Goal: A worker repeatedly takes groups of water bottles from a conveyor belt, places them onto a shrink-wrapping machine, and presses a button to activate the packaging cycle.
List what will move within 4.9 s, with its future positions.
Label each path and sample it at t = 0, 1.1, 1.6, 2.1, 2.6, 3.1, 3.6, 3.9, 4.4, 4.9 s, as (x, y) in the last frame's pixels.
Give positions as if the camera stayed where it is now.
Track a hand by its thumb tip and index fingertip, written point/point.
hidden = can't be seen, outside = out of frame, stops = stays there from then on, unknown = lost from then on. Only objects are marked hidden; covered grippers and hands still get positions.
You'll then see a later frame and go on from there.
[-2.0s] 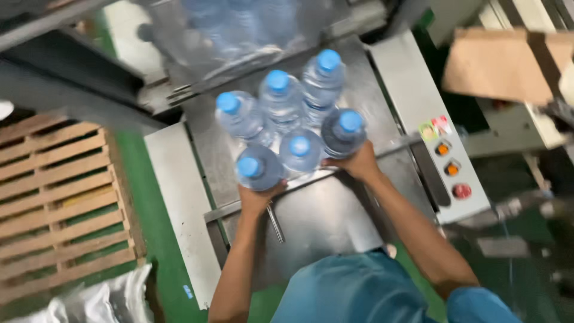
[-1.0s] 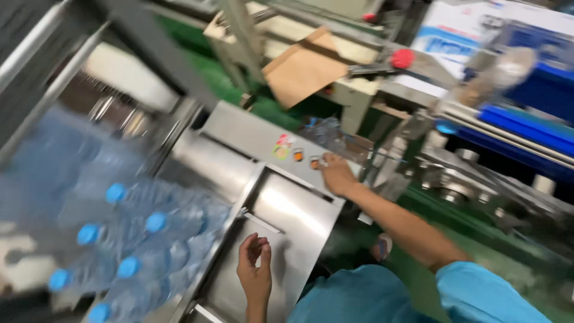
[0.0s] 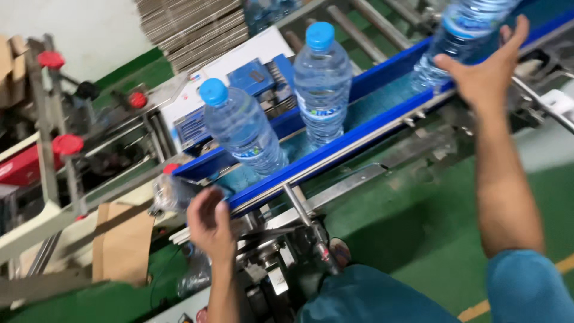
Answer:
three blue-capped water bottles: (323, 90) (168, 231) outside outside outside outside stops
left hand: (223, 208)/(208, 196) (214, 240)/(160, 196) outside outside outside outside outside outside outside outside

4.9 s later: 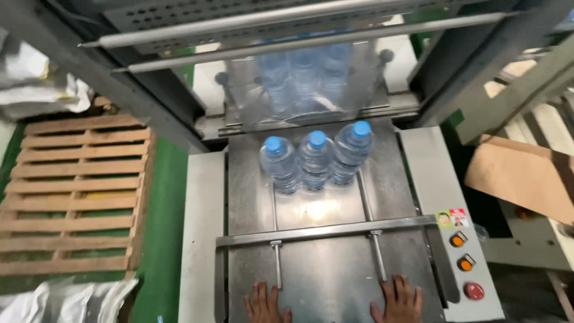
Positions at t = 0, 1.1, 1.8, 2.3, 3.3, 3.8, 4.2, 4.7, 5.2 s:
left hand: (293, 305)/(276, 284) outside outside outside outside outside outside outside outside
right hand: (372, 305)/(384, 285) outside outside outside outside unknown

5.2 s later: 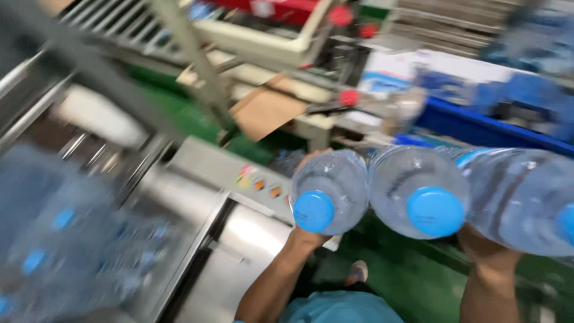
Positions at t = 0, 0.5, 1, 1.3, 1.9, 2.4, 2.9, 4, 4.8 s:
three blue-capped water bottles: (419, 190) (144, 271) (123, 271) (131, 271) (135, 283) hidden hidden hidden hidden
left hand: (346, 217)/(317, 164) (163, 297)/(118, 296) (139, 304)/(102, 311) (152, 303)/(125, 309) (234, 303)/(228, 292) (280, 275)/(276, 262) (359, 208)/(363, 199) (464, 171)/(452, 157) (563, 202)/(517, 150)
right hand: (458, 199)/(479, 169) (206, 245)/(205, 212) (173, 265)/(179, 232) (179, 254)/(177, 224) (286, 202)/(280, 195) (341, 238)/(342, 224) (480, 300)/(481, 283) outside outside

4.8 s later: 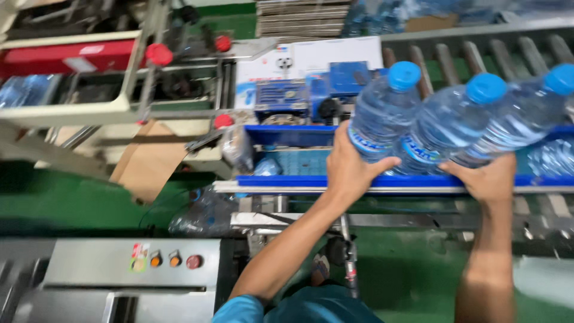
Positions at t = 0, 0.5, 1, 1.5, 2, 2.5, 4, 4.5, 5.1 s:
three blue-capped water bottles: (448, 126) (357, 139) outside outside outside outside stops
three blue-capped water bottles: hidden hidden hidden hidden hidden hidden (518, 124) (336, 143) (166, 251)
left hand: (400, 168)/(356, 128) (310, 205)/(266, 131) outside outside outside outside (447, 172)/(408, 120) (340, 190)/(294, 122) outside
right hand: (444, 168)/(470, 140) (453, 181)/(445, 156) (236, 254)/(241, 220) outside outside (191, 307)/(189, 282) (494, 163)/(520, 148) unknown

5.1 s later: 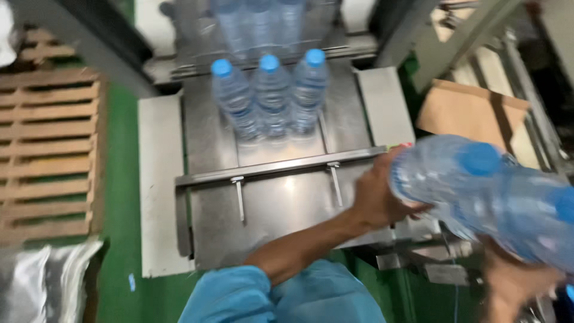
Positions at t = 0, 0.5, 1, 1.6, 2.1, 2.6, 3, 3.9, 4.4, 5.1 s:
three blue-capped water bottles: (502, 206) (293, 142) (295, 142) (276, 135) hidden hidden hidden hidden hidden hidden
three blue-capped water bottles: hidden hidden hidden hidden hidden hidden hidden outside outside (355, 114)
left hand: (434, 211)/(415, 155) (271, 162)/(228, 140) (272, 175)/(233, 151) (330, 244)/(330, 228) (356, 272)/(359, 255) (505, 303)/(510, 300) outside outside outside (332, 147)/(294, 117)
right hand: (551, 247)/(554, 223) (306, 157)/(327, 140) (355, 164)/(366, 148) (411, 211)/(411, 200) (452, 290)/(458, 277) outside outside outside outside (386, 160)/(413, 129)

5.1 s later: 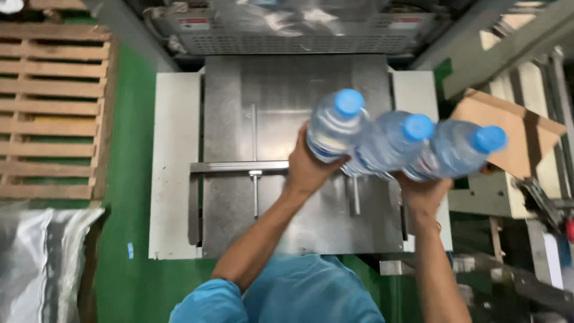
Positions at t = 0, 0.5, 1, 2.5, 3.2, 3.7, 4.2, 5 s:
three blue-capped water bottles: (390, 144) (308, 93) (315, 95) hidden hidden (297, 89) stops
three blue-capped water bottles: outside outside outside outside outside outside (483, 229) (299, 133)
left hand: (351, 164)/(311, 124) (292, 120)/(249, 103) (290, 130)/(248, 111) outside outside outside (413, 227)/(390, 169) (281, 163)/(244, 134)
right hand: (403, 178)/(437, 149) (324, 125)/(349, 105) (359, 156)/(385, 137) outside outside unknown

